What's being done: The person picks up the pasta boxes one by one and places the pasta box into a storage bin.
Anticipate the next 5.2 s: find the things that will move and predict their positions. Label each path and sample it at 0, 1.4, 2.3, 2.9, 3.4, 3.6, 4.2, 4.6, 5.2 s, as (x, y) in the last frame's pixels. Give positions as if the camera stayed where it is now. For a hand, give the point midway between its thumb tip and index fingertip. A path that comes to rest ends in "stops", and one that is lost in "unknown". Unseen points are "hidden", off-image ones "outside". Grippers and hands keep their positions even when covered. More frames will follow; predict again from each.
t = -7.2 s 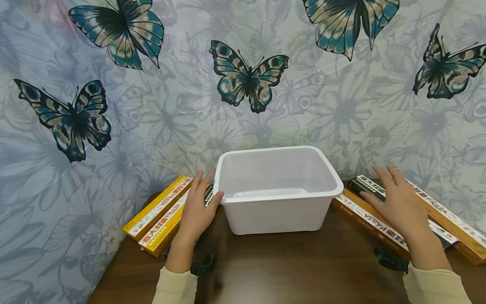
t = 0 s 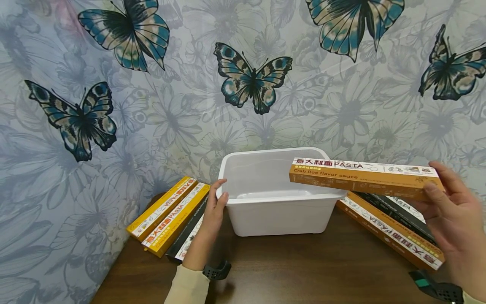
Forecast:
orange pasta box: (364, 177) (326, 177) (310, 186) (305, 192) hidden hidden hidden hidden hidden
right hand: (430, 174) (374, 161) (331, 173) (325, 179) (328, 177) (329, 175) (343, 174) (377, 178) (403, 191)

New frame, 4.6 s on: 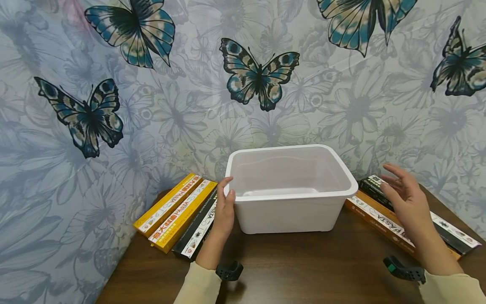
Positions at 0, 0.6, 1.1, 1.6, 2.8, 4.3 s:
right hand: (386, 176) (413, 189) (432, 199) (449, 208) (459, 228) (466, 223)

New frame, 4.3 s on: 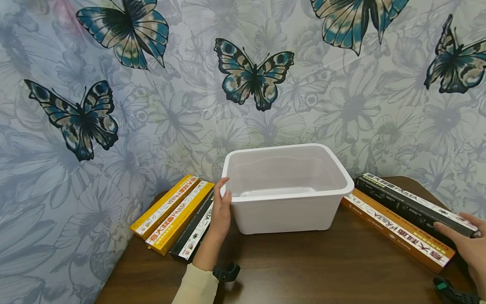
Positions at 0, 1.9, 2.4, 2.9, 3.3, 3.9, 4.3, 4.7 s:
black pasta box: (413, 204) hidden hidden (399, 168) (384, 166) (352, 165) (341, 165) (330, 166)

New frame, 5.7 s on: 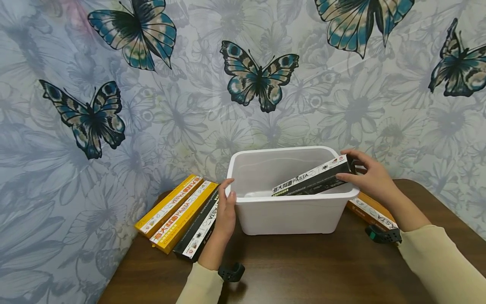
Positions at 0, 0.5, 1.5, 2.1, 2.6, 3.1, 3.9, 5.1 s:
black pasta box: (311, 181) (302, 181) (284, 193) stops
right hand: (340, 164) (332, 167) (326, 164) (340, 158) (354, 165) (366, 176) (397, 198) (418, 226)

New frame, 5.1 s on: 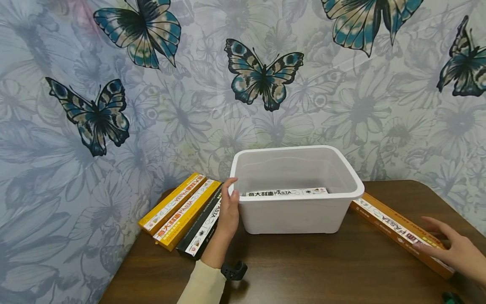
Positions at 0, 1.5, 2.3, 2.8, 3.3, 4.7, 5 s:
orange pasta box: (399, 231) (405, 224) (414, 217) (418, 214) (417, 209) (414, 167) (395, 169)
right hand: (423, 228) (442, 235) (465, 227) (467, 219) (465, 212) (478, 175) (459, 170)

